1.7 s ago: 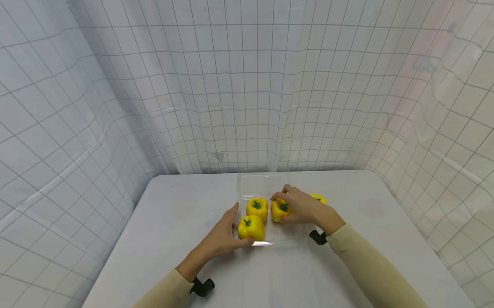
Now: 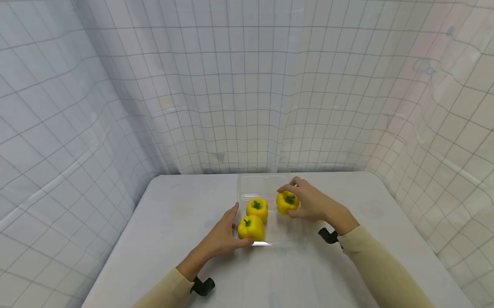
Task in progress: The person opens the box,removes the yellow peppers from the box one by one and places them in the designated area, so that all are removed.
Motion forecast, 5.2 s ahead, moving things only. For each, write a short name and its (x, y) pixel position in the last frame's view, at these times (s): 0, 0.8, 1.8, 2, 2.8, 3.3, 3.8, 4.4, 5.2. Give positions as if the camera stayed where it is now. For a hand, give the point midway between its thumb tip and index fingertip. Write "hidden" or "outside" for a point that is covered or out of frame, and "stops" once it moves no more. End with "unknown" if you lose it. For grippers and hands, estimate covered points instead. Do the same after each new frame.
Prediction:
yellow bell pepper: (288, 203) (298, 198) (307, 193) (309, 192) (316, 188) (323, 186) (331, 187) (336, 189) (340, 195)
right hand: (274, 203) (285, 196) (296, 192) (298, 191) (305, 188) (312, 186) (320, 185) (326, 187) (329, 193)

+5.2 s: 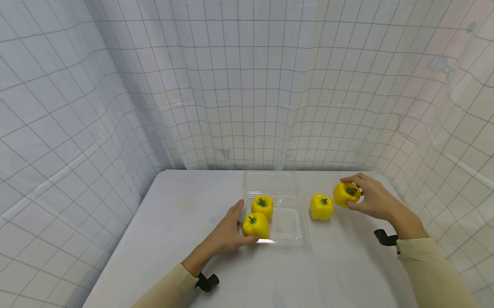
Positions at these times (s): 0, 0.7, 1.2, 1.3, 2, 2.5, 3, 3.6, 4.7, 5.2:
yellow bell pepper: (347, 195) (346, 202) (345, 206) stops
right hand: (335, 193) (335, 201) (333, 204) (334, 205) (333, 208) (334, 208) (333, 209) (332, 206) (327, 200) (320, 198)

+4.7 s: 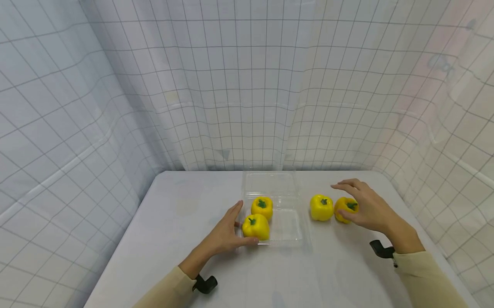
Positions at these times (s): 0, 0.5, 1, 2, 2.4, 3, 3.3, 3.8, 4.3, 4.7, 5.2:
right hand: (327, 200) (320, 199) (310, 201) (281, 208) (270, 213) (258, 220) (253, 222) (246, 223) stops

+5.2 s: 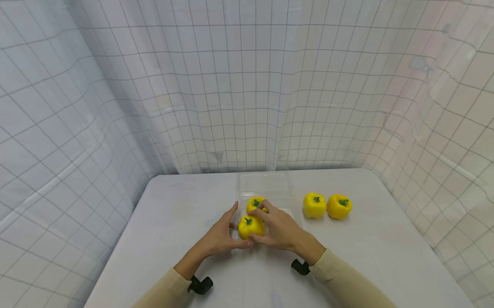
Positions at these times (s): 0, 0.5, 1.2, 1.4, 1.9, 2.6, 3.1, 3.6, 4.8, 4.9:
yellow bell pepper: (251, 227) (252, 227) (255, 222) (258, 221) (265, 219) (275, 218) (284, 216) (289, 215) (302, 212) (303, 212)
right hand: (241, 226) (242, 226) (247, 219) (250, 218) (257, 216) (268, 215) (275, 213) (282, 212) (294, 210) (296, 209)

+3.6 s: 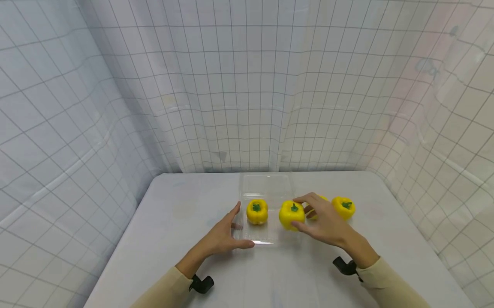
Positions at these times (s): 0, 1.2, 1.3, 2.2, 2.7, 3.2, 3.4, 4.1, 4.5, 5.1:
yellow bell pepper: (292, 216) (304, 214) (306, 213) (317, 214) (321, 219) (322, 224) (322, 226) (322, 229) stops
right hand: (284, 213) (296, 211) (298, 210) (309, 211) (314, 214) (315, 221) (314, 223) (314, 226) stops

